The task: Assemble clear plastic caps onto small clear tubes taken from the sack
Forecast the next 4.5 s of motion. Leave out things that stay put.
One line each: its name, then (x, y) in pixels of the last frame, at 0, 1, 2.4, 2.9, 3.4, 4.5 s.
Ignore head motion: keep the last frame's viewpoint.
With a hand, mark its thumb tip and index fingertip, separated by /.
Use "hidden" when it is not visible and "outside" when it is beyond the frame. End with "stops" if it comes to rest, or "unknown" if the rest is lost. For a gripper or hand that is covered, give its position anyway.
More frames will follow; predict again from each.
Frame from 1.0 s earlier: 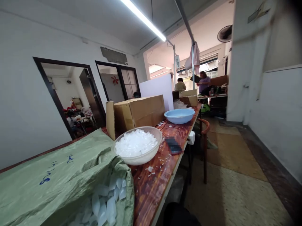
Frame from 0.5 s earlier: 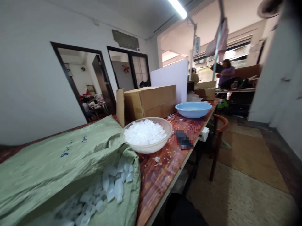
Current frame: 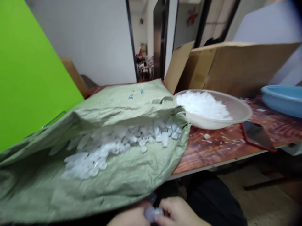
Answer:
small clear plastic tube: hidden (153, 214) outside hidden hidden hidden
clear plastic cap: hidden (160, 211) outside hidden hidden hidden
small clear plastic tube: hidden (152, 201) (147, 222) (145, 218) (143, 215) (146, 210)
clear plastic cap: (143, 149) (143, 149) (143, 149) (143, 149) (143, 152) (152, 208)

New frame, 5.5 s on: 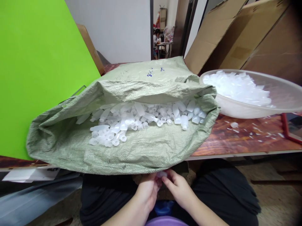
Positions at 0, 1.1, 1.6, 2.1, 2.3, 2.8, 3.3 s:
small clear plastic tube: (159, 176) (164, 206) (165, 180) hidden hidden hidden hidden
clear plastic cap: (163, 175) (172, 208) hidden hidden hidden hidden hidden
left hand: (160, 168)/(159, 170) outside/(162, 216) (173, 195)/(169, 183) (172, 219)/(174, 192) (156, 201)/(165, 194) (119, 121)/(120, 121) (120, 126)/(119, 124)
right hand: (164, 178)/(161, 176) (167, 205)/(171, 208) (167, 171)/(166, 178) (175, 130)/(175, 129) (169, 123)/(170, 120) (167, 139)/(164, 133) (168, 149)/(164, 142)

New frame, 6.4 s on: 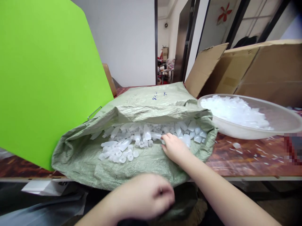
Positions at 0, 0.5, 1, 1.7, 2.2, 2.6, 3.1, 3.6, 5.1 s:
small clear plastic tube: (156, 136) (156, 136) (165, 145) (172, 182) (180, 203) (180, 198) (180, 203) (172, 201) (159, 143)
small clear plastic tube: hidden hidden hidden (173, 180) (180, 218) (179, 214) (180, 220) (175, 217) hidden
clear plastic cap: hidden (169, 140) (176, 144) (188, 183) (191, 219) (190, 217) (189, 220) (183, 217) hidden
left hand: (166, 195)/(170, 195) (150, 135)/(151, 132) (159, 147)/(165, 142) (174, 188)/(176, 178) outside/(176, 218) outside/(178, 216) outside/(178, 221) outside/(174, 220) unknown
right hand: (165, 144)/(163, 141) (173, 149)/(167, 146) (175, 147)/(173, 141) (190, 188)/(181, 180) outside/(184, 219) (192, 221)/(185, 208) (188, 214)/(184, 219) (184, 222)/(177, 214) (181, 164)/(178, 166)

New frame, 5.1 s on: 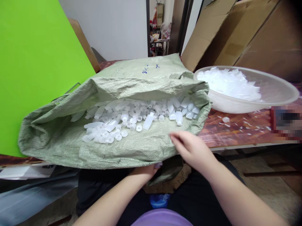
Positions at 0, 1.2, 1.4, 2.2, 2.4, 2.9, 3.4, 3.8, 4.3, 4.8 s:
small clear plastic tube: (148, 121) (148, 121) (148, 121) (148, 121) (148, 121) (148, 121) (148, 121) (151, 136) (158, 164) (163, 183)
small clear plastic tube: hidden (160, 192) (163, 185) (156, 184) (153, 186) (154, 191) hidden hidden hidden hidden
clear plastic cap: hidden (171, 190) (170, 183) (163, 183) (160, 186) hidden hidden hidden hidden hidden
clear plastic cap: hidden hidden hidden hidden hidden hidden hidden hidden (162, 153) (170, 177)
right hand: (170, 141)/(167, 142) (170, 199)/(169, 193) (169, 180)/(173, 187) (163, 180)/(162, 185) (159, 191)/(159, 189) (157, 188)/(162, 194) (166, 155)/(168, 159) (163, 114)/(164, 114) (164, 158)/(161, 149) (173, 182)/(165, 172)

